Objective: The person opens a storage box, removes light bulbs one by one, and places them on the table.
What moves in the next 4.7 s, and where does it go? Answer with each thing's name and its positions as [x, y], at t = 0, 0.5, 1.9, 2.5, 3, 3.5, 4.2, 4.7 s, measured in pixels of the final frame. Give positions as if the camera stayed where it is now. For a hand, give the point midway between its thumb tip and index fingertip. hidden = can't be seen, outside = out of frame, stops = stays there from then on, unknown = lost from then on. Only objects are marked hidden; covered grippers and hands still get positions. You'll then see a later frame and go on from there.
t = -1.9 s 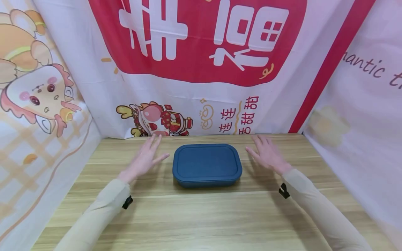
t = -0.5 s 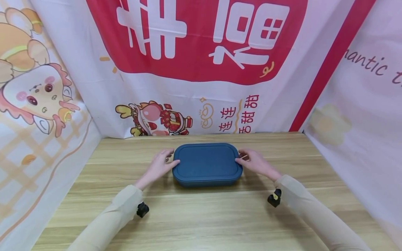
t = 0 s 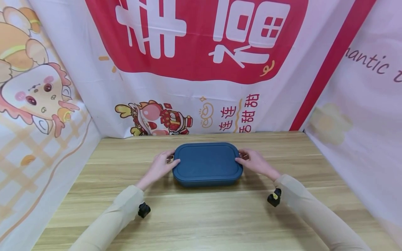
dark blue box lid: [207, 161] [208, 161] [207, 158] [202, 156] [186, 157] [167, 161] [142, 164] [127, 167]
left hand: [175, 154] [175, 154] [174, 151] [168, 149] [152, 150] [132, 154] [105, 158] [91, 160]
right hand: [233, 156] [232, 157] [234, 152] [230, 150] [214, 150] [196, 152] [172, 156] [158, 161]

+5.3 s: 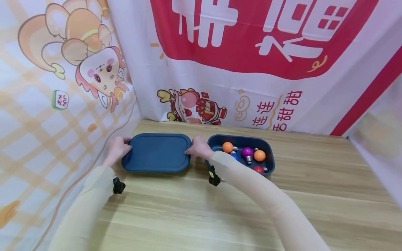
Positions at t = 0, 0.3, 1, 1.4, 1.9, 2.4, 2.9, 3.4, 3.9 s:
dark blue box lid: [157, 152] [156, 156] [156, 159] stops
left hand: [129, 142] [129, 145] [130, 148] [131, 149] [131, 150] [132, 147] [148, 139] [172, 137] [189, 141]
right hand: [184, 153] [183, 157] [183, 161] [183, 161] [183, 161] [182, 158] [188, 143] [204, 138] [222, 138]

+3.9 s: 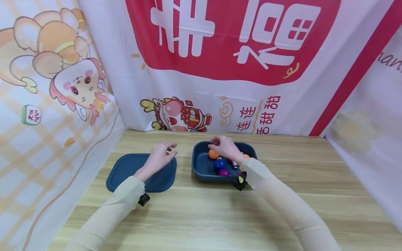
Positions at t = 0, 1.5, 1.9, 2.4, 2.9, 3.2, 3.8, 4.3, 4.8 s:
purple light bulb: [231, 158] [231, 158] [231, 158] [229, 158] [229, 158] [229, 158] [230, 155] [236, 152] [244, 148]
left hand: [174, 148] [193, 154] [193, 154] stops
right hand: [206, 144] [229, 152] [228, 155] [226, 158] [225, 158] [225, 158] [226, 153] [231, 151] [240, 147]

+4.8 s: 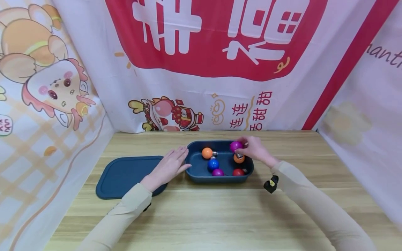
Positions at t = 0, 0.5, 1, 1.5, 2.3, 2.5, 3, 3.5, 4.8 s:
purple light bulb: [237, 148] [246, 144] [255, 145] [261, 148] [267, 154] [268, 155] [268, 157] [269, 157] [265, 158]
right hand: [233, 146] [242, 142] [251, 143] [258, 146] [264, 153] stops

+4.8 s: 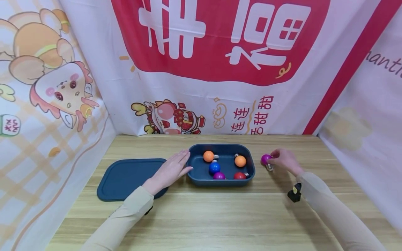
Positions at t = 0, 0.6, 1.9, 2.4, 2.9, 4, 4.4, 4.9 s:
right hand: [266, 158] [265, 158] [264, 151] [255, 149] [245, 149] [233, 154] [232, 156] [231, 158]

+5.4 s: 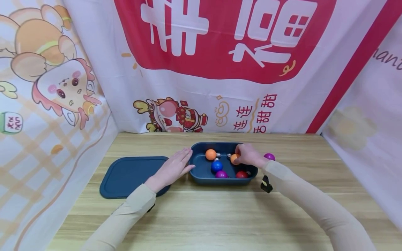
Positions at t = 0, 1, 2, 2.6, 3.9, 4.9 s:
orange light bulb: [235, 159] [236, 160] [249, 149] [266, 152] [287, 167] [284, 169]
right hand: [231, 158] [232, 159] [246, 149] [261, 152] [283, 167] [282, 168]

